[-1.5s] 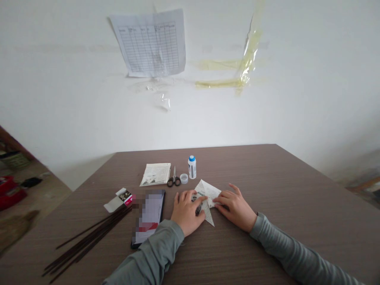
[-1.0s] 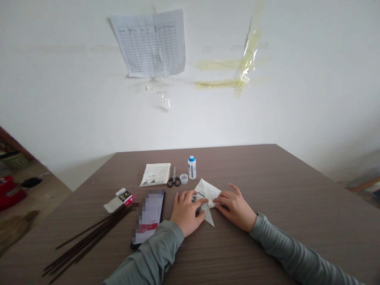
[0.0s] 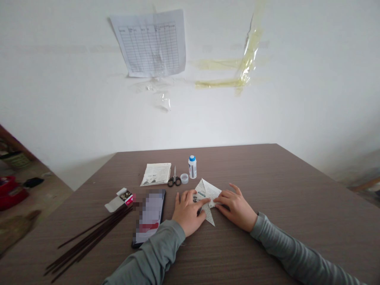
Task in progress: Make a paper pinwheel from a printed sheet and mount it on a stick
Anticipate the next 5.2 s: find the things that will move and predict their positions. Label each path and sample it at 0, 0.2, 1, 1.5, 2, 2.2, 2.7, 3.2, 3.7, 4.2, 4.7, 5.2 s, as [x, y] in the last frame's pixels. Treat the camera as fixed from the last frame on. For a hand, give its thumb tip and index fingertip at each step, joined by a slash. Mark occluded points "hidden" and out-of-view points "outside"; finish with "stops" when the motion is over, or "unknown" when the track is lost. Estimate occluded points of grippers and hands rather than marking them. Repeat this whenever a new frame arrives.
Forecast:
left hand: [201, 211]/[209, 200] [202, 212]/[210, 201] [202, 213]/[208, 200] [202, 213]/[207, 199] [201, 212]/[206, 197] [201, 212]/[207, 199] [203, 213]/[208, 201] [202, 212]/[209, 201] [203, 212]/[209, 200] [203, 211]/[209, 200] [202, 213]/[207, 199] [201, 212]/[204, 193]

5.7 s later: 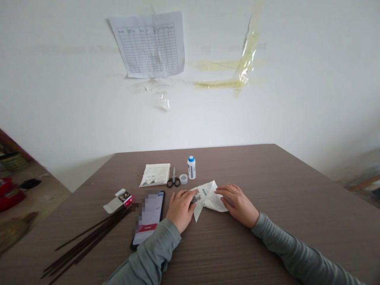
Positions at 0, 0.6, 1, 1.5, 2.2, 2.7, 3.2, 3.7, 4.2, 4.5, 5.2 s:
white glue bottle with blue top: [191, 168] [191, 168] [191, 168] [191, 168] [191, 168] [191, 168] [191, 168] [191, 168] [192, 168] [212, 167] [226, 173]
left hand: [191, 204]/[198, 191] [198, 203]/[200, 192] [199, 211]/[202, 194] [201, 211]/[203, 197] [200, 211]/[203, 201] [202, 212]/[203, 200] [200, 212]/[200, 196] [199, 209]/[194, 194] [196, 213]/[192, 195] stops
right hand: [222, 196]/[211, 195] [216, 205]/[208, 203] [215, 205]/[204, 203] [211, 204]/[201, 201] [212, 200]/[204, 200] [214, 201]/[207, 199] [215, 187]/[208, 185] [200, 174]/[187, 170] [198, 171]/[184, 167] [216, 168]/[204, 167] [233, 177]/[218, 174]

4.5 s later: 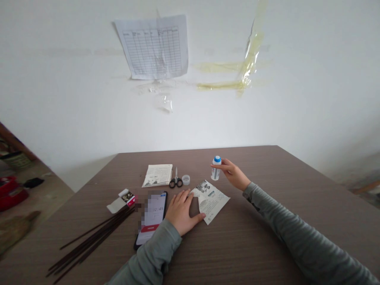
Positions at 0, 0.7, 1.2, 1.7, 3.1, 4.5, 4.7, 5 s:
white glue bottle with blue top: [216, 168] [230, 174] [235, 175] [229, 177] [213, 184] [225, 177] [230, 176] [233, 179]
left hand: [201, 214]/[196, 195] [203, 214]/[197, 194] [205, 214]/[199, 195] [204, 213]/[205, 197] [206, 213]/[201, 197] stops
right hand: [220, 169]/[208, 168] [237, 178]/[222, 174] [238, 176]/[230, 164] [221, 178]/[222, 183] [211, 194]/[209, 192] [217, 183]/[216, 183] [220, 180]/[219, 178] [223, 179]/[223, 169]

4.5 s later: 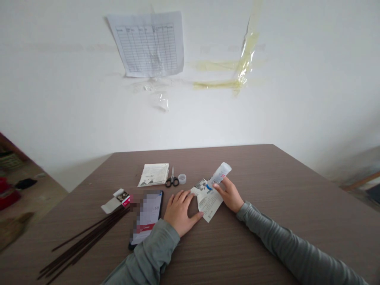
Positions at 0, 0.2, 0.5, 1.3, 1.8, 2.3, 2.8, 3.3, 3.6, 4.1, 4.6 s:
white glue bottle with blue top: [218, 177] [224, 175] [227, 179] [224, 173] [223, 175] [222, 174] [216, 169] [194, 166] [190, 168] stops
left hand: [199, 213]/[196, 196] [198, 212]/[195, 195] [198, 212]/[196, 193] [199, 211]/[195, 197] [198, 211]/[196, 196] [198, 211]/[196, 197] [192, 211]/[194, 197] [187, 211]/[191, 197] [187, 210]/[190, 197] [189, 208]/[189, 196] [195, 207]/[193, 195]
right hand: [210, 182]/[210, 183] [214, 180]/[213, 178] [217, 179]/[217, 168] [224, 174]/[220, 167] [222, 177]/[221, 177] [220, 178]/[223, 171] [212, 172]/[215, 168] [189, 170]/[192, 165] [187, 173]/[188, 165] [196, 173]/[193, 164] [209, 202]/[204, 204]

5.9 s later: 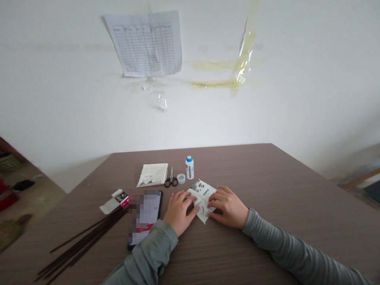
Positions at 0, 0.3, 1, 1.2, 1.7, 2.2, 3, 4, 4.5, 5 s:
right hand: [207, 214]/[204, 212] [214, 209]/[203, 209] [213, 207]/[202, 204] [212, 205]/[204, 208] [207, 202]/[203, 202] [206, 201]/[201, 203] [205, 203]/[198, 204] [205, 205]/[201, 205] stops

